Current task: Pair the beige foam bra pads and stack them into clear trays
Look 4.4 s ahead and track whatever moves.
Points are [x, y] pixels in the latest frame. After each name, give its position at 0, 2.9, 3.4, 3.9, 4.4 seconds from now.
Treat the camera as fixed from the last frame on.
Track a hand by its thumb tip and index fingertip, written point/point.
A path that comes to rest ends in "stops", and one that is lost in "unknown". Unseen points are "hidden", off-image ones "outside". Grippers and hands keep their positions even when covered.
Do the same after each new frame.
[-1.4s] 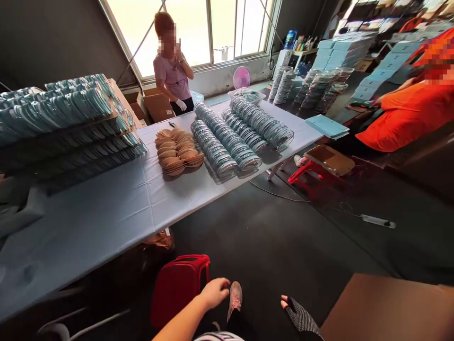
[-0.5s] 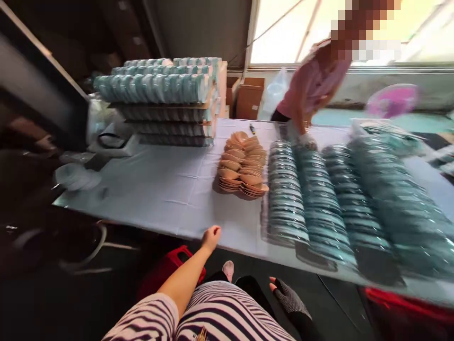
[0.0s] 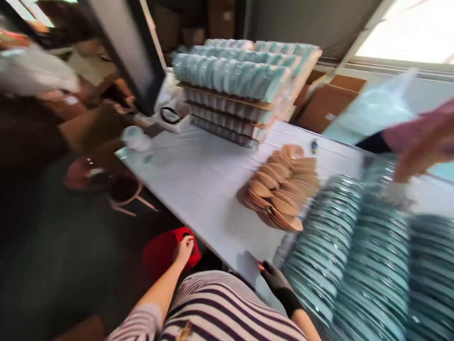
pair of beige foam bra pads: hidden [277, 210] [279, 210] [277, 210] [284, 201]
left hand: [194, 242]/[195, 240] [268, 208]/[269, 208] [271, 207]/[272, 208] [272, 207]/[273, 211] [285, 182]/[275, 187]

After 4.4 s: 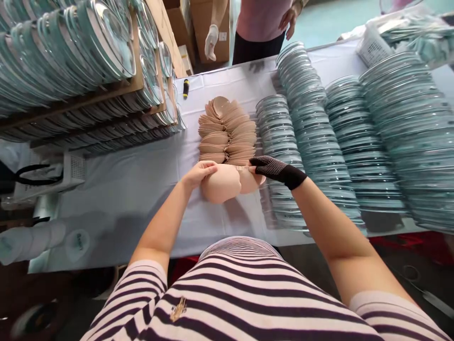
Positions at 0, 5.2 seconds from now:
long stack of clear plastic trays: [278, 153] [272, 181]
pair of beige foam bra pads: [233, 181] [234, 171]
left hand: [219, 167]/[217, 173] [272, 101]/[261, 107]

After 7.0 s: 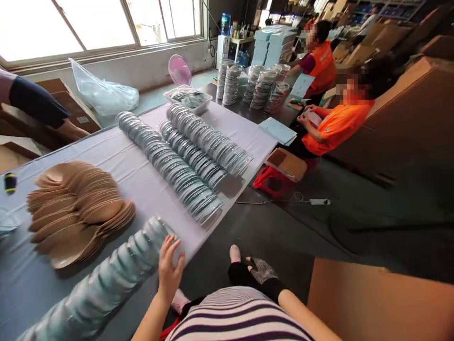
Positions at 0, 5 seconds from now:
left hand: [183, 252]/[183, 241] [204, 296]/[192, 293]

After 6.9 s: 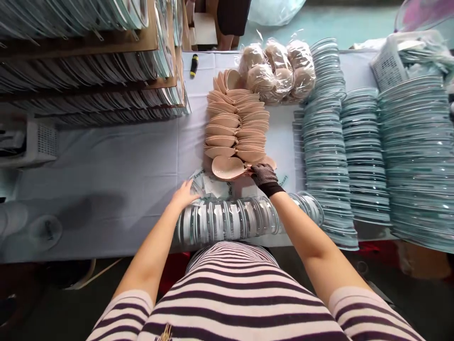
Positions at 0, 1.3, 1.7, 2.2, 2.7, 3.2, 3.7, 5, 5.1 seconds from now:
pair of beige foam bra pads: [245, 167] [285, 230] [271, 255] [243, 257] [238, 246] [241, 233] [260, 256] [245, 267] [245, 266]
left hand: [197, 196]/[191, 180] [282, 218]/[271, 221] [275, 250]/[268, 242] [260, 238]/[256, 233] [250, 228]/[246, 225] [245, 221]/[240, 207] [252, 233]/[253, 238] [260, 247]/[258, 253] [259, 248]/[258, 254]
right hand: [250, 174]/[248, 168] [282, 211]/[277, 214] [270, 220]/[271, 219] [264, 244]/[253, 230] [255, 234]/[250, 229] [256, 220]/[252, 219] [264, 228]/[259, 231] [266, 249]/[254, 229] [262, 246]/[261, 240]

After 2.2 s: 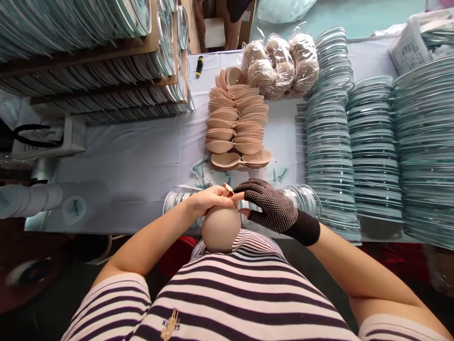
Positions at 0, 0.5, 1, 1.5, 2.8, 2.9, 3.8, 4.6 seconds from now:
pair of beige foam bra pads: [223, 224] [223, 218] [229, 211] [244, 230] [224, 234] [226, 233] [238, 233] [245, 202]
left hand: [236, 205]/[237, 206] [231, 200]/[233, 202] [232, 199]/[231, 190] [237, 208]/[238, 214] [239, 218]/[238, 224] [238, 218]/[238, 224] [240, 218]/[237, 224] [234, 182]/[232, 186]
right hand: [240, 212]/[232, 201] [238, 208]/[234, 204] [244, 199]/[241, 199] [250, 206]/[245, 209] [242, 217]/[236, 203] [241, 216]/[243, 213] [241, 216]/[245, 221] [247, 185]/[249, 190]

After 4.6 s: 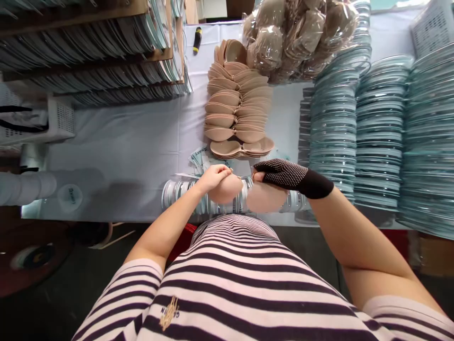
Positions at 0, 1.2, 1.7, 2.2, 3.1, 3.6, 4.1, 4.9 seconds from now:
pair of beige foam bra pads: [246, 192] [222, 173] [227, 166] [220, 161] [248, 165] [236, 196] [240, 194] [247, 190]
single white printed packet: hidden hidden hidden hidden hidden hidden [263, 165] [248, 168]
left hand: [235, 172]/[233, 176] [200, 152]/[202, 158] [202, 168]/[210, 178] [203, 159]/[232, 168] [224, 168]/[227, 155] [237, 186]/[237, 174] unknown
right hand: [250, 175]/[251, 180] [229, 199]/[225, 202] [246, 174]/[238, 171] [210, 195]/[203, 194] [277, 143]/[270, 142] [237, 172]/[234, 169] [273, 168]/[274, 147] [253, 164]/[251, 167]

